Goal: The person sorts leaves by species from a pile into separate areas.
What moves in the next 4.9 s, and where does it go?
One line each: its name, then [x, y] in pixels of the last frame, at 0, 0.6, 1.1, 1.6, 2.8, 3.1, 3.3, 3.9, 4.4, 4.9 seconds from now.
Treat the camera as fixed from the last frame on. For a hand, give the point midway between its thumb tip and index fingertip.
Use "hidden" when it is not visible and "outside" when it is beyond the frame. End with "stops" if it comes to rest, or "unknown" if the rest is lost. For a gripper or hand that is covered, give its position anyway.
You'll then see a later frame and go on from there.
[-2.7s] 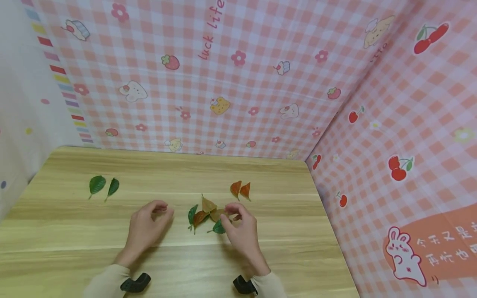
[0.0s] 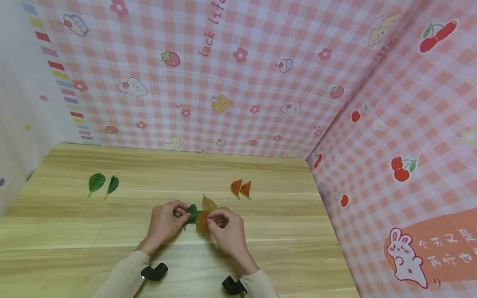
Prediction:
red-orange leaf: [202, 222] [217, 212] [231, 206] [248, 197] [257, 190] stops
right hand: [208, 216] [221, 209] [234, 203] [251, 196] [259, 188] [258, 189] stops

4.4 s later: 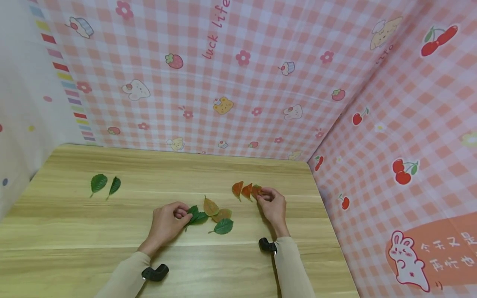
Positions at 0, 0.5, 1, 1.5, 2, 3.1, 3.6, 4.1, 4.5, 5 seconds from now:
small dark green leaf: [192, 213] [192, 213] [185, 209] [174, 204] [165, 200] [138, 188] [134, 186] [132, 186] stops
left hand: [192, 210] [190, 209] [184, 207] [176, 204] [166, 199] [139, 194] [133, 193] [131, 191] stops

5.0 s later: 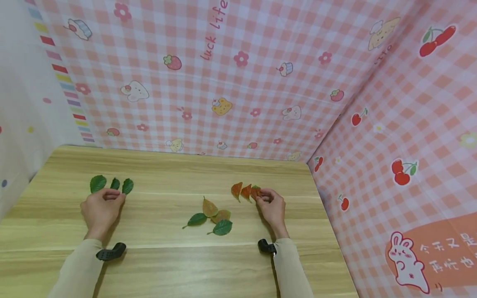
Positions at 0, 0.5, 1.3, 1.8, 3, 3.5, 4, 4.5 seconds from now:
left hand: [127, 192] [127, 191] [127, 191] [127, 191] [133, 194] [166, 206] [186, 214] [194, 220]
right hand: [256, 192] [257, 192] [258, 189] [257, 190] [262, 189] [258, 191] [232, 198] [218, 208]

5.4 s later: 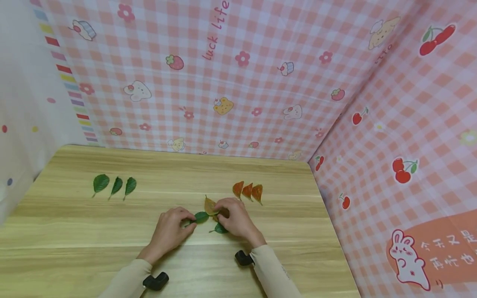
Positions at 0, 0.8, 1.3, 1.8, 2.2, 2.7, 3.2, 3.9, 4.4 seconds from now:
orange leaf with tan underside: [210, 206] [211, 205] [211, 204] [213, 200] [222, 197] [224, 198] [228, 196] [231, 195] [235, 195]
right hand: [215, 210] [215, 210] [214, 208] [219, 199] [226, 192] [227, 195] [229, 193] [232, 192] [236, 191]

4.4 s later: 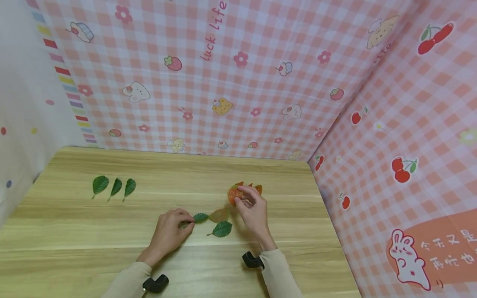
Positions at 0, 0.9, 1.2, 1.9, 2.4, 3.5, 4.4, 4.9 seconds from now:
orange leaf with tan underside: [235, 195] [250, 194] [258, 194] [271, 194] stops
left hand: [196, 220] [196, 220] [196, 220] [196, 220] [195, 220] [196, 220] [194, 218] [188, 214]
right hand: [235, 191] [251, 191] [258, 189] [271, 189] [269, 191] stops

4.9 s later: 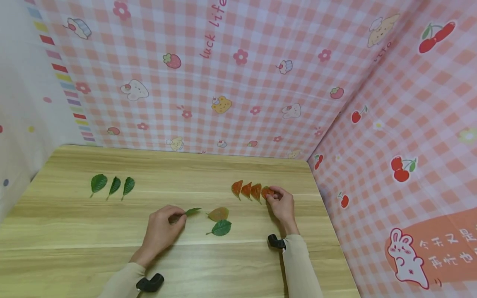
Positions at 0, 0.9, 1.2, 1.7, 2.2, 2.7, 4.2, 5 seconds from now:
oval green leaf: [192, 211] [185, 212] [182, 213] [182, 214] [178, 210] [169, 201] [143, 187] [143, 186]
left hand: [187, 213] [180, 208] [178, 209] [178, 212] [173, 209] [165, 204] [144, 190] [144, 190]

